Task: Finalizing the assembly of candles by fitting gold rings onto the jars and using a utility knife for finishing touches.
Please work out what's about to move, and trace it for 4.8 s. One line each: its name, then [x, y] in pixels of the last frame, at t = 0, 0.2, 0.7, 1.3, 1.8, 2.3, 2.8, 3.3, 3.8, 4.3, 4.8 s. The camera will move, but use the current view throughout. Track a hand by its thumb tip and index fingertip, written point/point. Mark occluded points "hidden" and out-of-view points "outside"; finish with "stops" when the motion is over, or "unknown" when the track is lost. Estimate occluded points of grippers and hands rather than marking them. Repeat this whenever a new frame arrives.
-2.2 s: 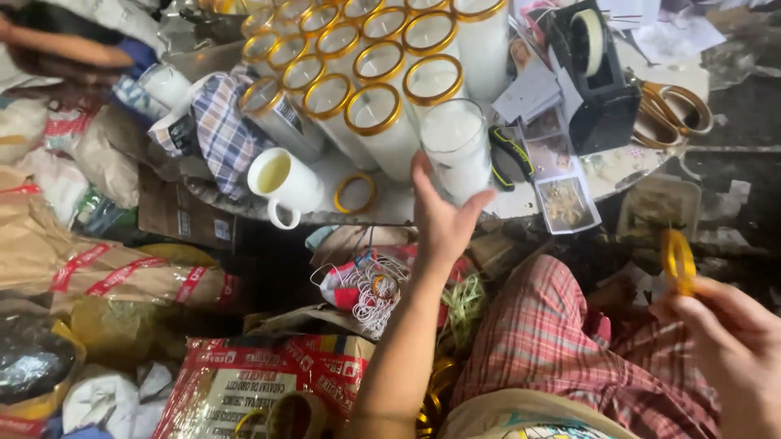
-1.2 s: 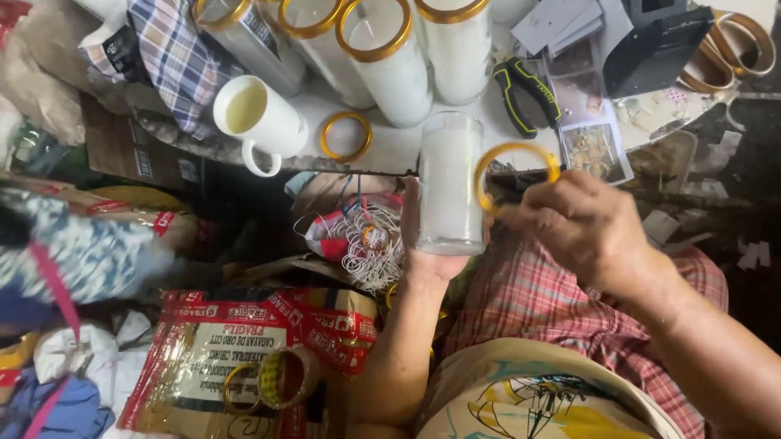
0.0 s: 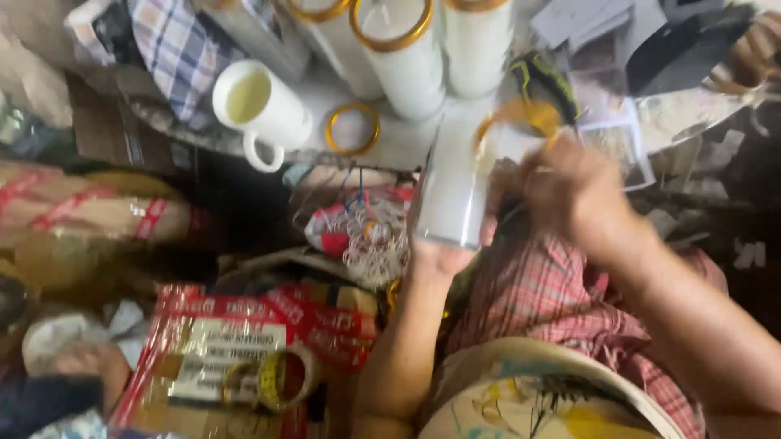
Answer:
white candle in glass jar: [456, 179] [468, 181] [476, 194] [473, 198] [442, 181] [479, 155] [448, 144] [473, 148] [467, 113] [492, 82] [490, 90]
gold ring: [517, 134] [496, 187] [558, 72] [556, 85] [515, 138] [632, 67] [579, 127] [535, 178] [704, 69] [580, 27] [492, 52]
left hand: [421, 172]/[477, 166] [429, 180]/[464, 173] [452, 189]/[462, 194] [458, 181]/[471, 170] [404, 190]/[479, 180] [429, 136]/[475, 123] [461, 131]/[467, 128] [434, 129]/[456, 129] [514, 148]/[451, 92] [532, 140]/[450, 55] [514, 96]/[458, 19]
right hand: [532, 188]/[527, 188] [511, 235]/[502, 226] [560, 104]/[568, 90] [572, 129]/[566, 126] [528, 178]/[515, 175] [606, 128]/[579, 113] [572, 173]/[565, 193] [524, 239]/[523, 231] [663, 113]/[673, 91] [590, 78]/[587, 57] [497, 83]/[492, 80]

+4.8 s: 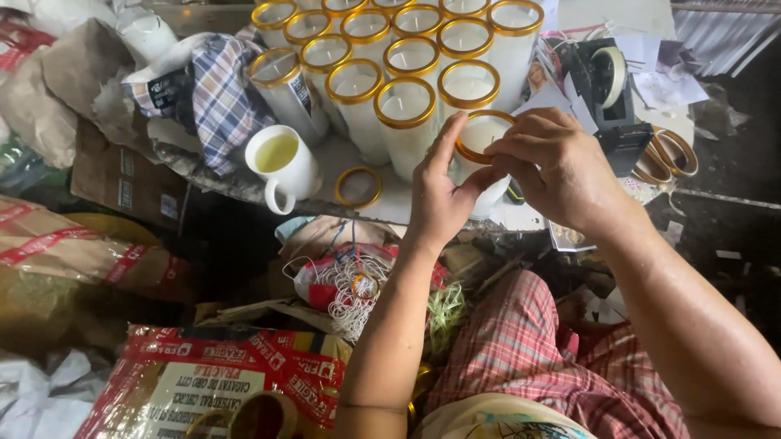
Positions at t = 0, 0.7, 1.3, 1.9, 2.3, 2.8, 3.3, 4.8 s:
white candle in glass jar: [483, 165] [483, 164] [488, 164] [488, 164] [488, 164] [488, 164] [488, 164] [498, 158]
left hand: [503, 170]/[464, 113] [504, 175]/[453, 112] [657, 197]/[658, 165] [659, 222]/[660, 197] [683, 246]/[649, 203] [590, 199]/[595, 196] [433, 166]/[434, 158] [529, 155]/[480, 103]
right hand: [493, 158]/[489, 155] [578, 141]/[590, 98] [705, 127]/[750, 115] [649, 155]/[656, 129] [643, 165]/[632, 141] [622, 204]/[599, 185] [650, 243]/[655, 198] [618, 213]/[619, 184]

